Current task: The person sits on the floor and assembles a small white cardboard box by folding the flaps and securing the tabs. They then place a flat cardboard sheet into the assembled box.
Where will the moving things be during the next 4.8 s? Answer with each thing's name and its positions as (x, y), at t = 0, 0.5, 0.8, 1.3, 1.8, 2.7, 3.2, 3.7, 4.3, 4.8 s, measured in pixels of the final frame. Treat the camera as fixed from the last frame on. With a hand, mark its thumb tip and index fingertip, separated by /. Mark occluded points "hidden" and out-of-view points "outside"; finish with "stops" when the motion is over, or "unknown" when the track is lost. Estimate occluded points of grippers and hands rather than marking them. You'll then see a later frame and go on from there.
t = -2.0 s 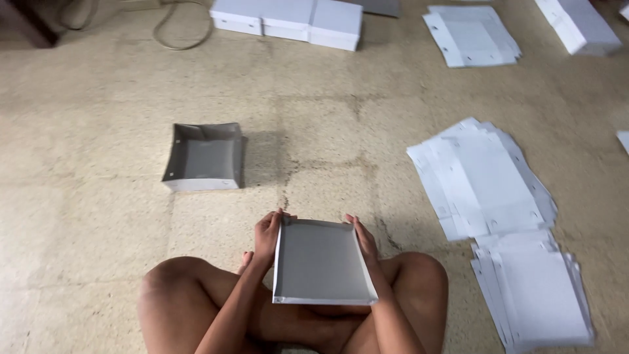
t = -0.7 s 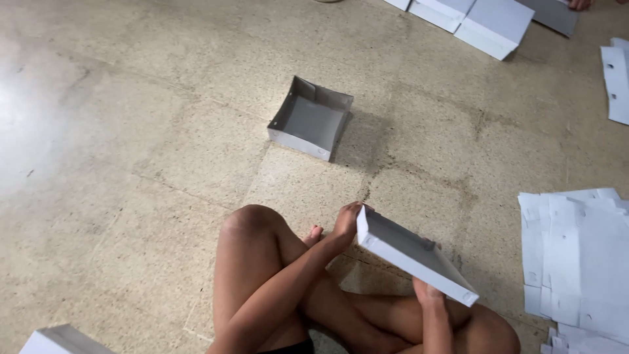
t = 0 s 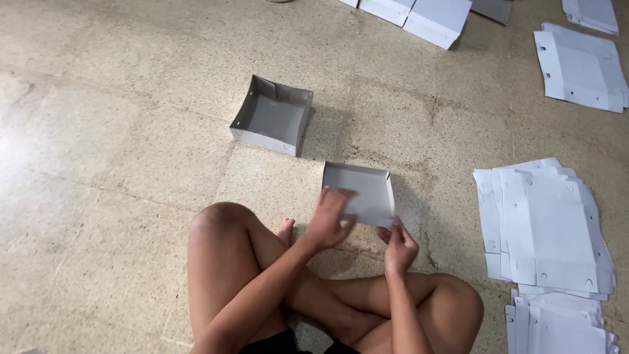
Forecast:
shallow white cardboard box lid: (359, 194) (352, 206) (353, 198) (352, 193) stops
left hand: (353, 217)/(356, 194) (331, 237)/(352, 242) (354, 245)/(354, 234) (363, 244)/(360, 234) (356, 236)/(356, 235) (357, 237)/(360, 232) (359, 233)/(362, 231) stops
right hand: (396, 223)/(397, 219) (374, 245)/(378, 237) (369, 235)/(371, 242) (367, 232)/(367, 227) (363, 234)/(367, 228) (361, 236)/(357, 239) (361, 237)/(356, 239) (363, 239)/(358, 240) stops

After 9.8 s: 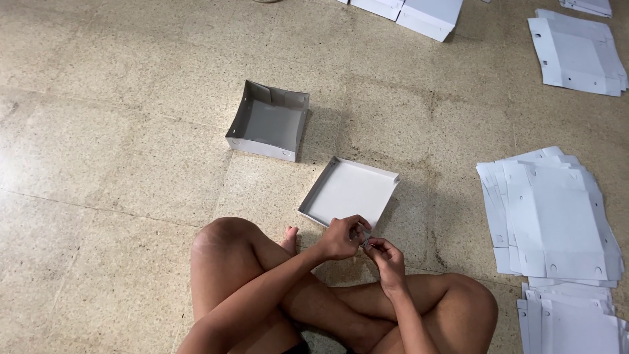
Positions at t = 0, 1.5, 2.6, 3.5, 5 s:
shallow white cardboard box lid: (349, 195) (353, 196) (352, 195) (354, 196) (375, 205)
left hand: (358, 239)/(368, 232) (361, 235)/(364, 238) (365, 234)/(364, 238) (377, 247)/(368, 240) (340, 207)/(336, 197)
right hand: (367, 248)/(368, 242) (374, 243)/(375, 238) (371, 246)/(373, 239) (372, 245)/(376, 237) (410, 239)/(414, 230)

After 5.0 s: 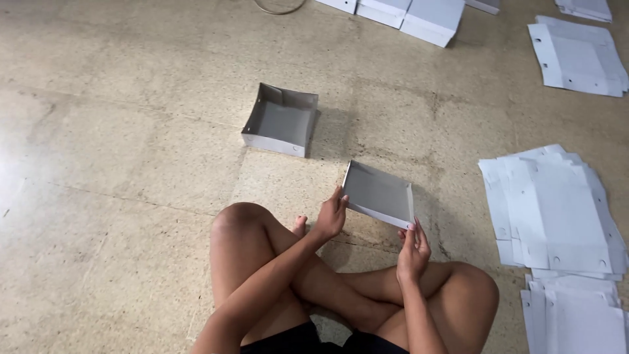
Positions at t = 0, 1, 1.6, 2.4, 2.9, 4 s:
shallow white cardboard box lid: (378, 195) (379, 195) (361, 191) (358, 188) (361, 191) (350, 197)
left hand: (345, 195)/(342, 187) (350, 204)/(343, 195) (379, 231)/(382, 229) (377, 227)/(382, 228) (378, 231)/(384, 231) (380, 234)/(384, 228)
right hand: (412, 227)/(416, 220) (408, 226)/(412, 219) (382, 233)/(391, 217) (376, 234)/(389, 217) (375, 238)/(394, 219) (389, 237)/(393, 235)

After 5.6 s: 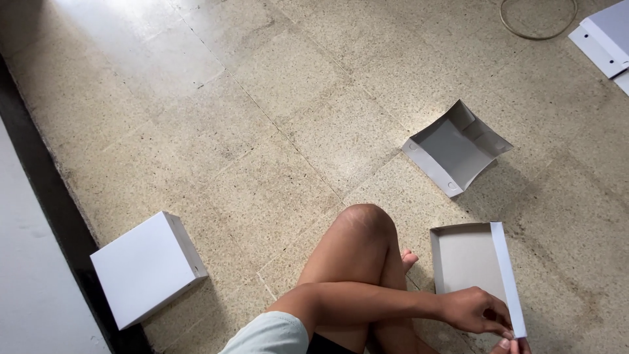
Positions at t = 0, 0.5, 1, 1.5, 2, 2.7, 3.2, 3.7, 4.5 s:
shallow white cardboard box lid: (475, 273) (468, 270) (506, 266) (487, 272) (491, 274) (494, 299) (496, 289) (486, 280) (488, 281)
left hand: (506, 336)/(512, 331) (501, 330)/(500, 327) (510, 336)/(509, 336) (442, 297)/(463, 293) (433, 262)/(443, 263) (447, 346)/(460, 339) (457, 335)/(462, 329) (456, 325)/(464, 321) (466, 324)/(467, 325)

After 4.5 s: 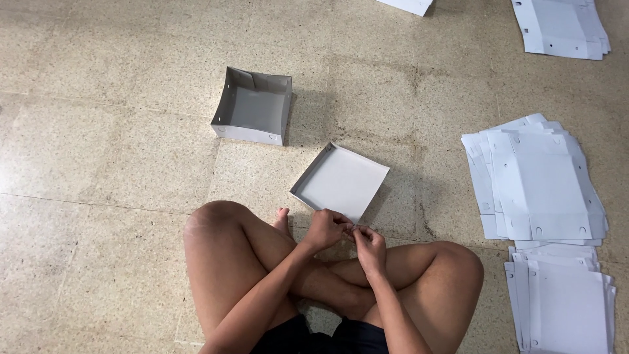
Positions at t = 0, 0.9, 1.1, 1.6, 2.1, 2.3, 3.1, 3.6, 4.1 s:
shallow white cardboard box lid: (340, 183) (327, 181) (326, 183) (325, 181) (330, 184) (330, 183) (371, 189) (363, 183) (353, 184)
left hand: (350, 224)/(351, 224) (344, 220)/(347, 221) (345, 220)/(346, 220) (339, 221)/(352, 213) (344, 222)/(352, 214) (349, 217)/(351, 217) (334, 206)/(339, 206) (325, 197)/(321, 187) (322, 195)/(319, 184)
right hand: (352, 228)/(347, 231) (349, 232)/(347, 223) (348, 229)/(349, 224) (348, 227)/(351, 220) (352, 230)/(358, 222) (354, 230)/(364, 219) (405, 214)/(420, 208) (398, 213)/(408, 203) (389, 213)/(393, 205)

